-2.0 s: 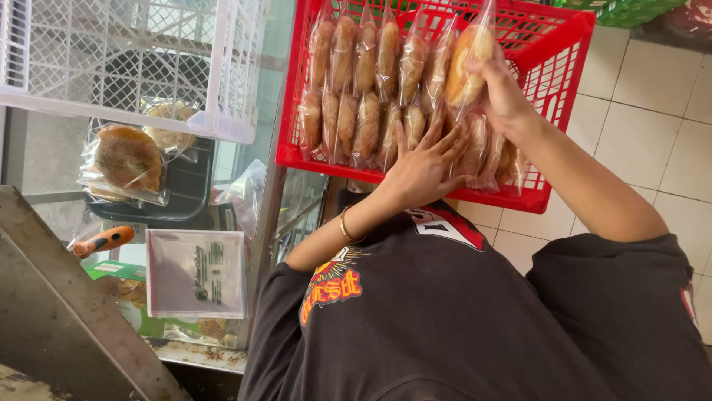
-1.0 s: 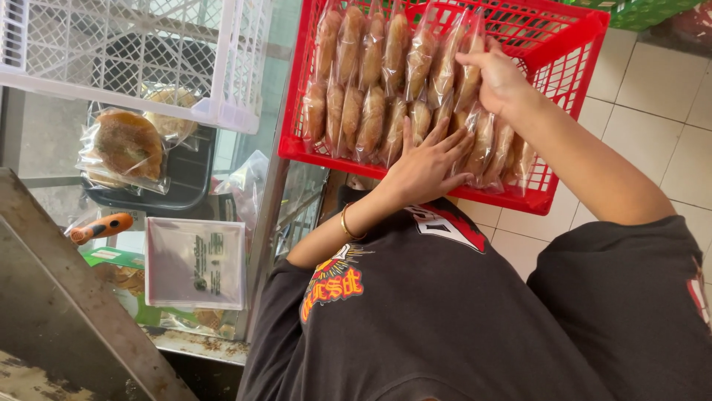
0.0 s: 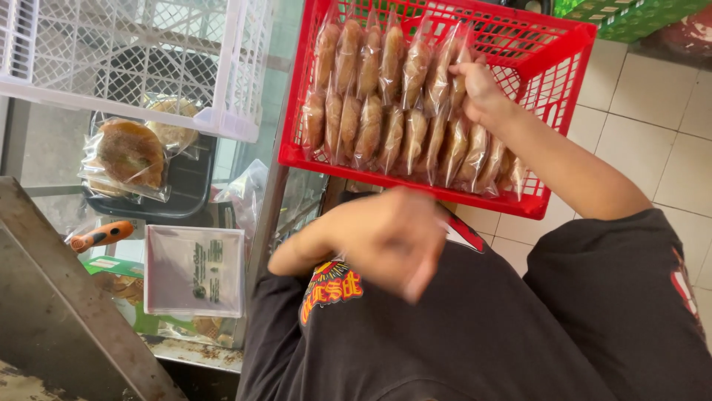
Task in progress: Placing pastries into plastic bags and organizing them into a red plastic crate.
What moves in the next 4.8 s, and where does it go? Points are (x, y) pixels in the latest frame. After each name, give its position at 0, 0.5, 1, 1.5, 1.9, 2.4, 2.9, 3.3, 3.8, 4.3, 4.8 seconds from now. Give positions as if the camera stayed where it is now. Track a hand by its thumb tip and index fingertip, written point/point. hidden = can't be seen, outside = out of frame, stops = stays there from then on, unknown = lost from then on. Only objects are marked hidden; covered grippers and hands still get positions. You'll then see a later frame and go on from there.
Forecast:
pre-bagged golden pastry: (458, 82) (454, 75) (455, 82) (455, 73) (454, 75) (399, 76) (399, 76) (399, 76) hidden hidden hidden
clear plastic bag: (195, 271) (195, 271) (195, 271) (195, 271) (195, 271) (195, 271) (195, 271) (195, 271) (182, 253) (176, 259) (134, 206)
left hand: (427, 288)/(412, 273) (423, 339)/(430, 310) (450, 393)/(468, 341) (415, 198)/(401, 161) (410, 196)/(398, 159) (339, 228)/(307, 210) (226, 274)/(194, 277) (236, 278)/(201, 277) (234, 279)/(199, 279) (233, 274)/(201, 276) (228, 269)/(194, 272)
right hand: (453, 68)/(456, 46) (446, 65)/(456, 49) (456, 54)/(455, 40) (463, 40)/(447, 44) (460, 42)/(481, 11) (329, 215)/(286, 198) (198, 238)/(204, 217) (198, 235)/(216, 217) (193, 208)/(202, 205) (180, 217)/(183, 205) (152, 173)/(151, 172)

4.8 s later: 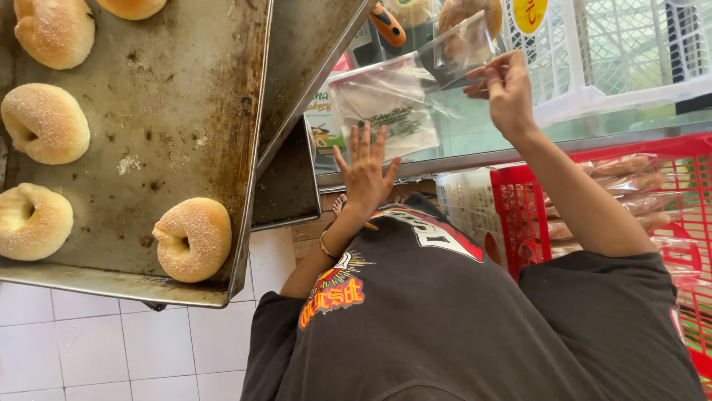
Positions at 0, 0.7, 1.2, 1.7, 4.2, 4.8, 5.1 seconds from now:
clear plastic bag: (451, 58) (413, 150) (397, 202) (372, 257) (140, 76) (166, 99) (173, 103)
ring-shaped sugared pastry: hidden hidden hidden hidden hidden (123, 75) (124, 105)
left hand: (400, 157)/(382, 126) (379, 172)/(378, 139) (403, 219)/(380, 193) (372, 324)/(344, 285) (78, 115)/(52, 71) (115, 126)/(104, 87) (113, 129)/(97, 88)
right hand: (490, 66)/(490, 64) (450, 148)/(439, 129) (429, 224)/(416, 203) (391, 238)/(368, 219) unknown

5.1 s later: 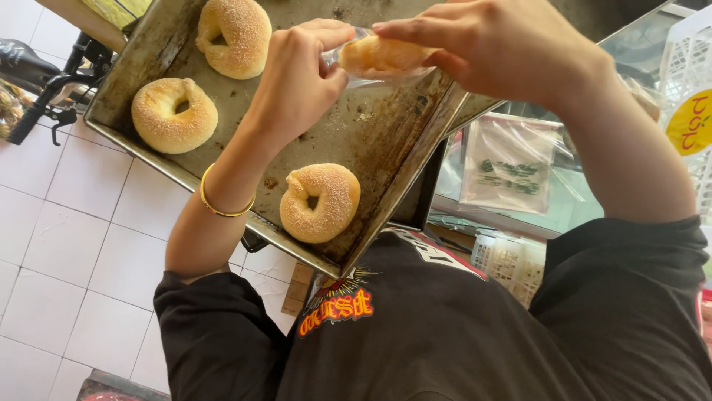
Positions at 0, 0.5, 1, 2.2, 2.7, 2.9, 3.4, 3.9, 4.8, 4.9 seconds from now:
clear plastic bag: (378, 67) (394, 108) (461, 160) (681, 178) (666, 164) (657, 167) (626, 178) (652, 178) (639, 157) (641, 161)
ring-shaped sugared pastry: (384, 55) (388, 98) (476, 147) (681, 176) (661, 164) (635, 173) (617, 183) (648, 180) (636, 160) (638, 164)
left hand: (337, 68)/(355, 27) (357, 79)/(380, 50) (480, 104)/(517, 123) outside (690, 103)/(708, 100) (673, 112)/(692, 112) (669, 139)/(708, 127) (692, 126)/outside (682, 93)/(681, 105) (676, 98)/(677, 109)
right hand: (424, 64)/(379, 36) (400, 108)/(390, 64) (518, 129)/(531, 30) (698, 194)/(705, 163) outside outside outside outside outside/(684, 166) outside/(679, 163)

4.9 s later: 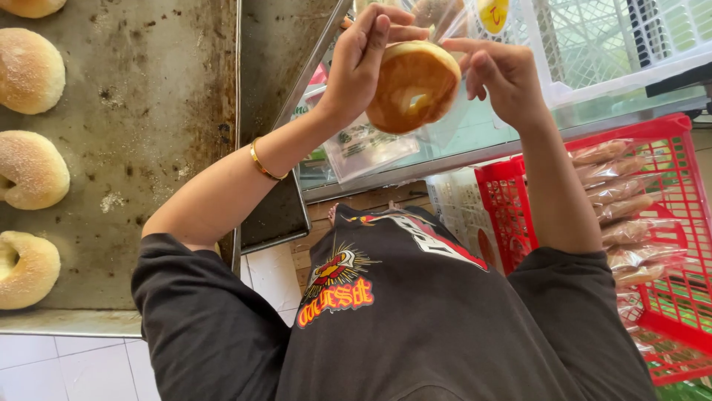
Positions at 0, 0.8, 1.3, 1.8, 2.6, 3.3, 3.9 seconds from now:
clear plastic bag: (414, 84) (466, 125) (474, 129) (484, 134) (545, 99) (586, 268) outside
ring-shaped sugared pastry: (413, 87) (462, 131) (470, 132) (481, 137) (537, 100) (586, 259) outside
left hand: (383, 21)/(405, 24) (421, 87)/(458, 60) (406, 100)/(423, 111) (427, 96)/(440, 75) (565, 68)/(560, 49) (630, 269)/(631, 262) (596, 310)/(614, 298)
right hand: (483, 56)/(456, 62) (538, 83)/(521, 75) (547, 87)/(553, 116) (560, 91)/(566, 130) (489, 256)/(474, 236) (589, 304)/(659, 284) outside

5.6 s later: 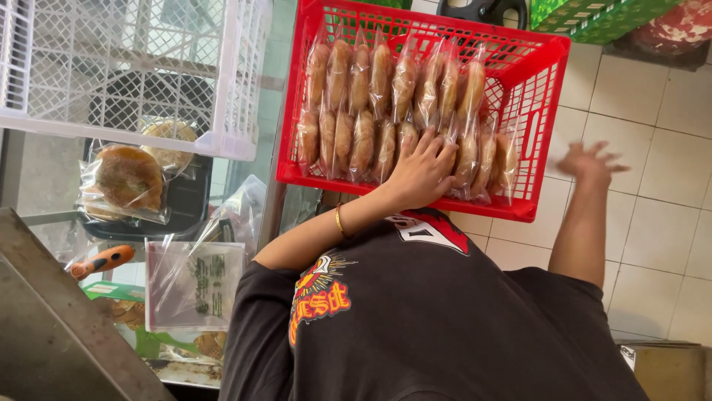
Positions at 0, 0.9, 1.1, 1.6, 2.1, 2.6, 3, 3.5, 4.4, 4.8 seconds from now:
clear plastic bag: (195, 284) (195, 284) (195, 284) (195, 284) (183, 277) (123, 340) (193, 342) (218, 373) outside outside
left hand: (451, 180)/(451, 143) (433, 193)/(441, 177) (392, 234)/(389, 218) (307, 348)/(309, 322) (225, 290)/(202, 292) (184, 341)/(158, 303) (196, 348)/(197, 342) (234, 349)/(213, 346) outside outside
right hand: (563, 138)/(576, 137) (400, 107)/(407, 78) (315, 187)/(297, 166) (253, 263)/(246, 258) (182, 227)/(187, 214) (147, 273)/(156, 264) (196, 309)/(149, 313) (189, 364)/(214, 343) outside outside

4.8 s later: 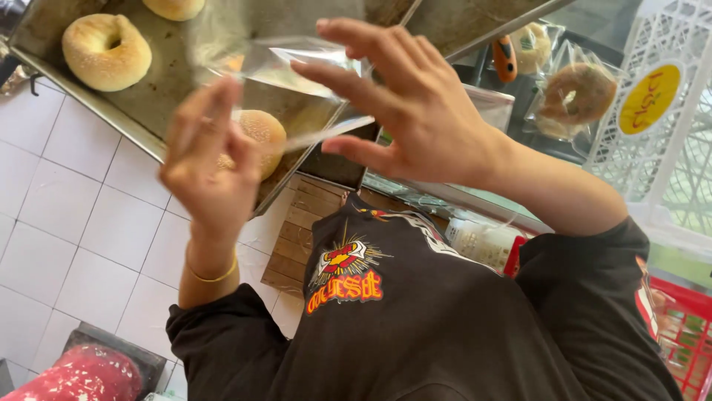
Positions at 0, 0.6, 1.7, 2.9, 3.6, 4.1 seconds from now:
clear plastic bag: (278, 72) (184, 42) (257, 13) (373, 36) (492, 132) (603, 156)
ring-shaped sugared pastry with pointed tip: (256, 145) (244, 148) (269, 103) (387, 6) (485, 127) (591, 150)
left hand: (232, 123)/(231, 83) (101, 80)/(76, 26) (186, 20)/outside outside (523, 80)/(540, 89) (609, 75)/(605, 79)
right hand: (329, 144)/(304, 67) (234, 133)/(215, 110) (291, 110)/(278, 71) (387, 36)/outside (598, 125)/(631, 101) (628, 170)/(645, 148)

